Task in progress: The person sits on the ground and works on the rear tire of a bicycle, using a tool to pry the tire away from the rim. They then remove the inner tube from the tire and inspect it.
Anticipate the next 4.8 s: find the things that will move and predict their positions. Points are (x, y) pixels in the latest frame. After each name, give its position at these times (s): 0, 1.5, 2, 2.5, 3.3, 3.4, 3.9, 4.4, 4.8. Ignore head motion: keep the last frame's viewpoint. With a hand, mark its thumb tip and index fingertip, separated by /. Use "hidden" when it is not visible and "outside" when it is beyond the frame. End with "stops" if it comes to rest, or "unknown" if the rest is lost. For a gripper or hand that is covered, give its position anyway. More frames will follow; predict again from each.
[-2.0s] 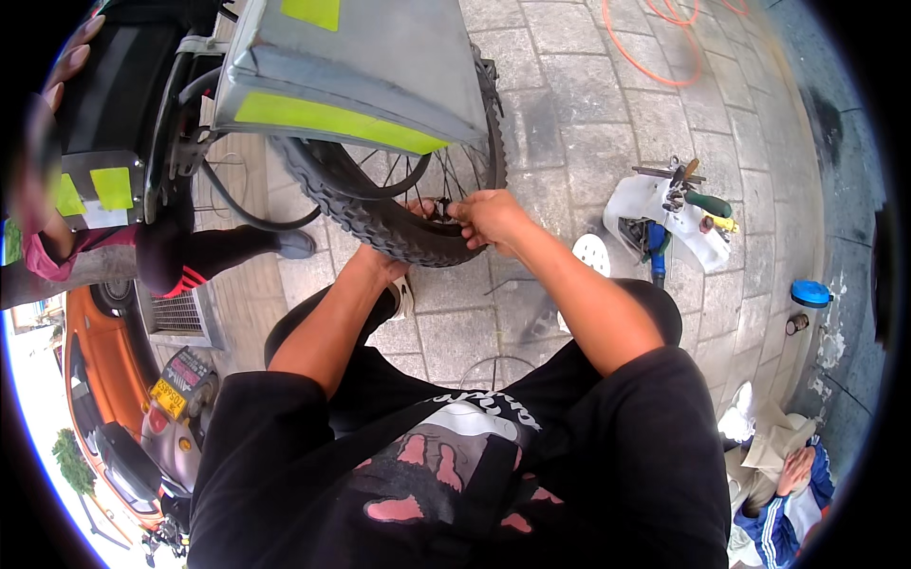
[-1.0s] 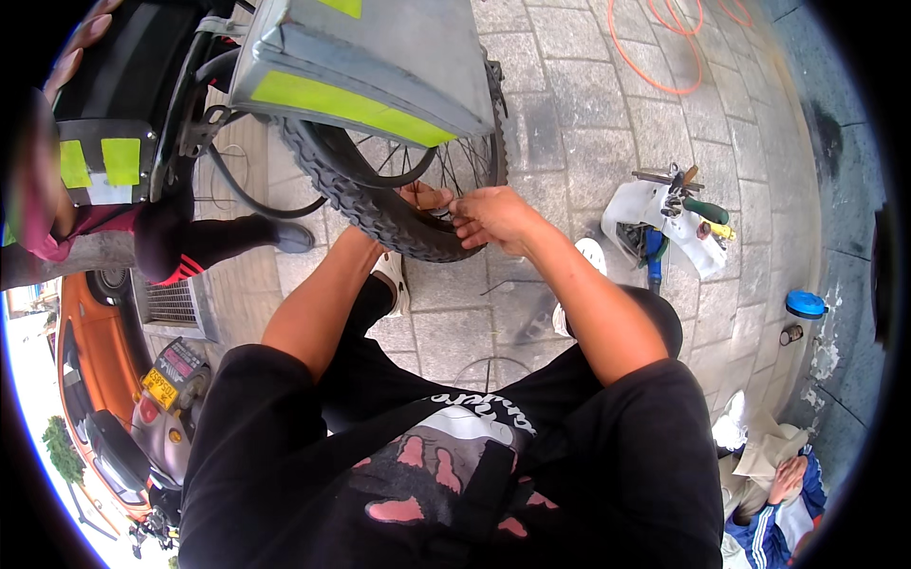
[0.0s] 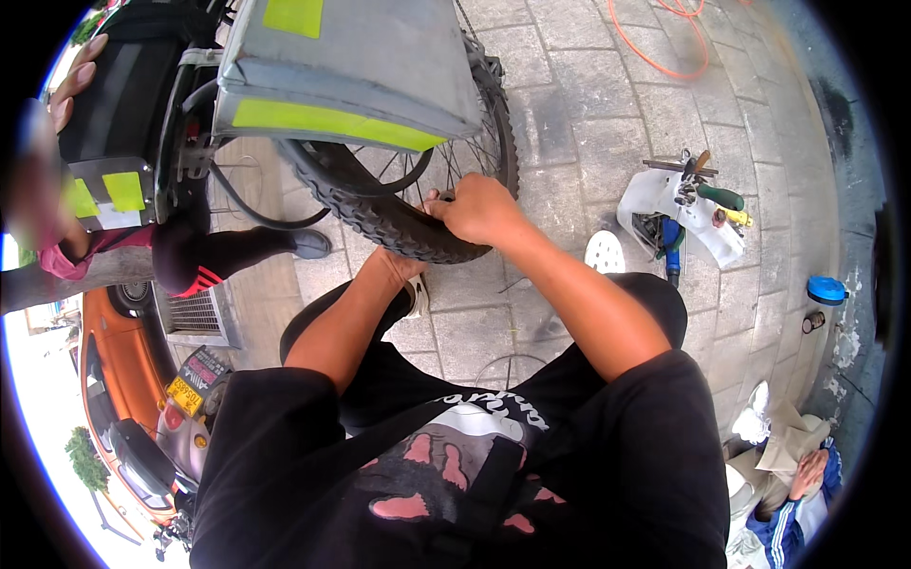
small round silver spoke wrench: (443, 199) (449, 207) (454, 201) (455, 202) (447, 206) (445, 178) (460, 193) (451, 206) (451, 211)
left hand: (433, 193)/(443, 199) (422, 203)/(432, 202) (438, 199)/(447, 204) (438, 199)/(448, 206) (438, 198)/(453, 193) (444, 195)/(463, 186) (439, 192)/(461, 193) (442, 193)/(452, 205) (440, 196)/(439, 198)
right hand: (436, 207)/(464, 209) (449, 207)/(475, 217) (442, 211)/(473, 212) (452, 213)/(465, 224) (453, 200)/(459, 215) (450, 174)/(453, 189) (465, 188)/(469, 203) (455, 202)/(462, 214) (456, 203)/(464, 217)

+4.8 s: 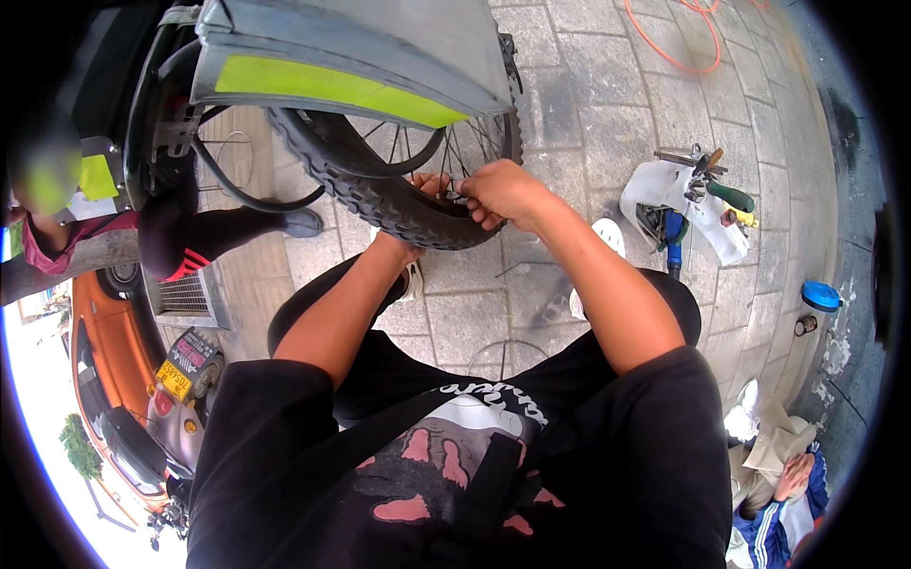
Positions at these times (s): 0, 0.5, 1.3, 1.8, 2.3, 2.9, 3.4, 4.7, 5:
small round silver spoke wrench: (454, 192) (456, 192) (445, 187) (439, 184) (441, 185) (449, 194) (432, 183) (451, 187) (445, 192)
left hand: (442, 176)/(441, 177) (442, 183)/(440, 185) (430, 178)/(457, 177) (423, 170)/(440, 179) (444, 163)/(448, 183) (448, 178)/(445, 180) (413, 171)/(443, 177) (445, 164)/(466, 183) (429, 173)/(442, 184)
right hand: (460, 184)/(468, 199) (463, 185)/(471, 197) (439, 189)/(453, 186) (437, 193)/(459, 195) (447, 186)/(461, 205) (455, 188)/(465, 202) (439, 184)/(442, 196) (454, 189)/(463, 201) (455, 186)/(458, 199)

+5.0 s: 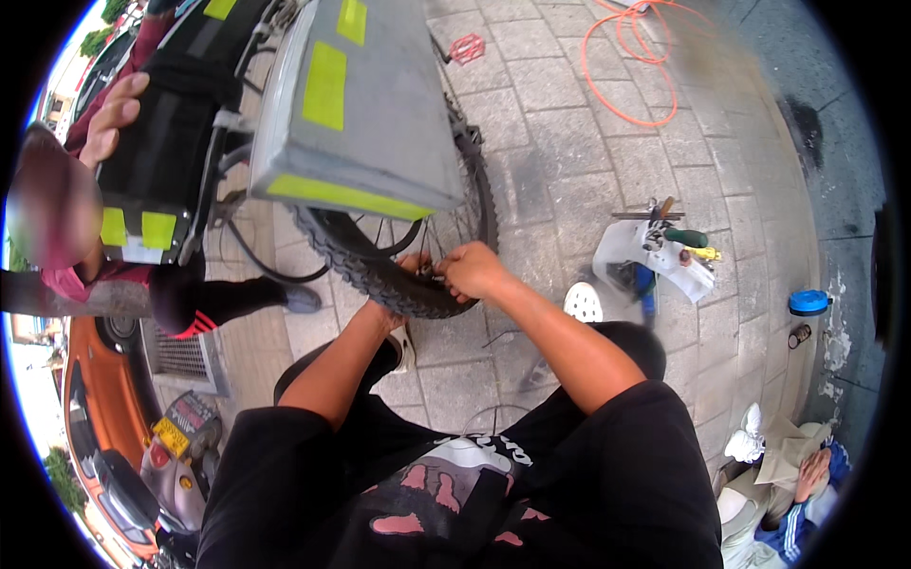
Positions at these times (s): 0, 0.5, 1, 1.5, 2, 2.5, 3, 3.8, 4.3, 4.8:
small round silver spoke wrench: (431, 270) (429, 263) (440, 261) (444, 257) (447, 257) (446, 263) (445, 266) (443, 269) (433, 263) (434, 263)
left hand: (417, 254)/(429, 263) (420, 259)/(431, 256) (431, 259)/(436, 250) (428, 253)/(435, 245) (431, 259)/(436, 250) (432, 254)/(440, 251) (436, 260)/(438, 260) (418, 260)/(425, 263) (414, 264)/(425, 260) (416, 256)/(433, 259)
right hand: (440, 265)/(443, 276) (454, 261)/(453, 264) (449, 257)/(449, 267) (453, 257)/(452, 263) (457, 256)/(456, 261) (453, 259)/(460, 268) (450, 258)/(454, 272) (449, 263)/(453, 275) (435, 271)/(452, 268) (426, 270)/(437, 279)

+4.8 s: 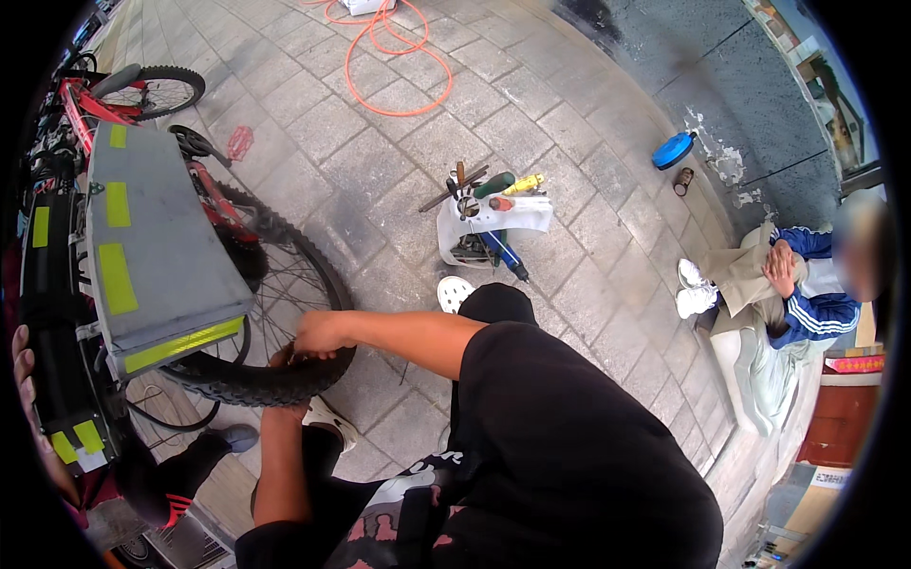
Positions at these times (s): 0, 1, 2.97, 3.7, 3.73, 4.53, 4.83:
left hand: (284, 350)/(299, 344) (280, 350)/(292, 349) (304, 350)/(312, 344) (288, 347)/(289, 349) (288, 348)/(289, 350) (279, 334)/(292, 329) (282, 341)/(285, 333)
right hand: (297, 356)/(312, 358) (310, 342)/(319, 347) (310, 348)/(325, 347) (311, 342)/(318, 349) (310, 343)/(317, 350) (305, 333)/(313, 336) (304, 341)/(313, 343)

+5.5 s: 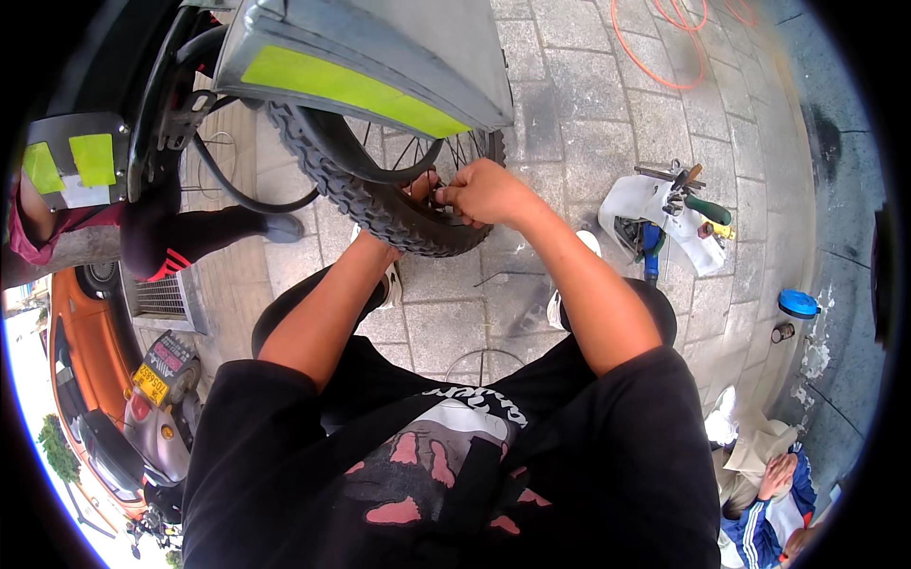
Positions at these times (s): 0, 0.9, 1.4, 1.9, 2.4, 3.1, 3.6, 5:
left hand: (432, 175)/(434, 173) (427, 169)/(431, 174) (425, 174)/(430, 179) (431, 178)/(431, 187) (416, 176)/(420, 184) (421, 172)/(421, 187) (410, 181)/(418, 188) (422, 162)/(427, 174)
right hand: (442, 193)/(454, 206) (434, 193)/(453, 203) (435, 199)/(451, 199) (439, 192)/(443, 194) (430, 194)/(444, 198) (440, 190)/(435, 190) (440, 190)/(447, 195) (441, 189)/(442, 201)

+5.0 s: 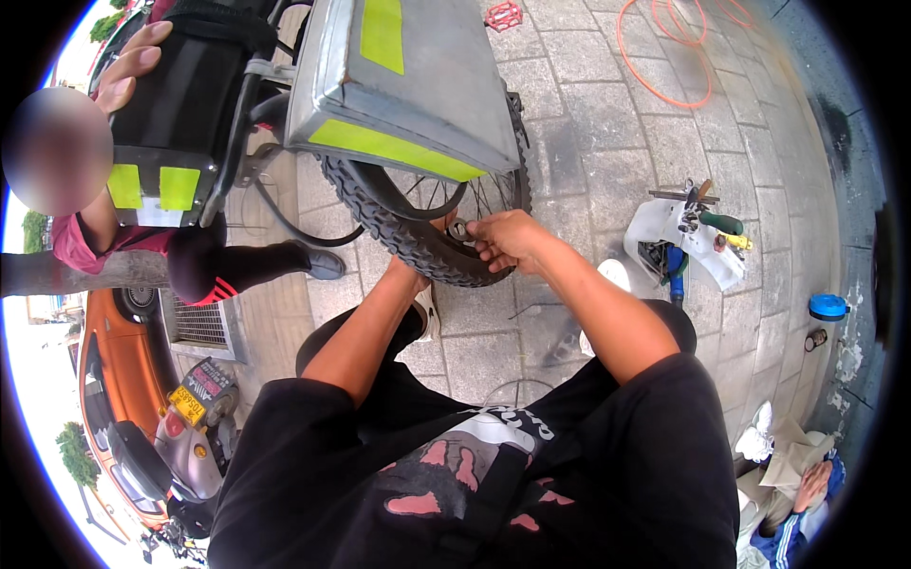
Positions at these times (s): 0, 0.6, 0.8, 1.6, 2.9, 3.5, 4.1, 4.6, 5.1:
small round silver spoke wrench: (460, 230) (462, 231) (460, 230) (453, 233) (473, 236) (478, 235) (476, 237) (471, 239) (469, 230)
left hand: (453, 205)/(458, 216) (436, 211)/(456, 215) (440, 210)/(458, 215) (443, 206)/(462, 223) (451, 217)/(462, 224) (455, 226)/(460, 231) (471, 219)/(471, 231) (470, 219)/(460, 234) (470, 206)/(468, 224)
right hand: (471, 229)/(473, 240) (467, 231)/(470, 240) (473, 227)/(474, 236) (450, 222)/(464, 236) (477, 228)/(485, 243) (478, 233)/(485, 247) (475, 234)/(483, 247) (473, 235)/(477, 247) (474, 227)/(475, 237)

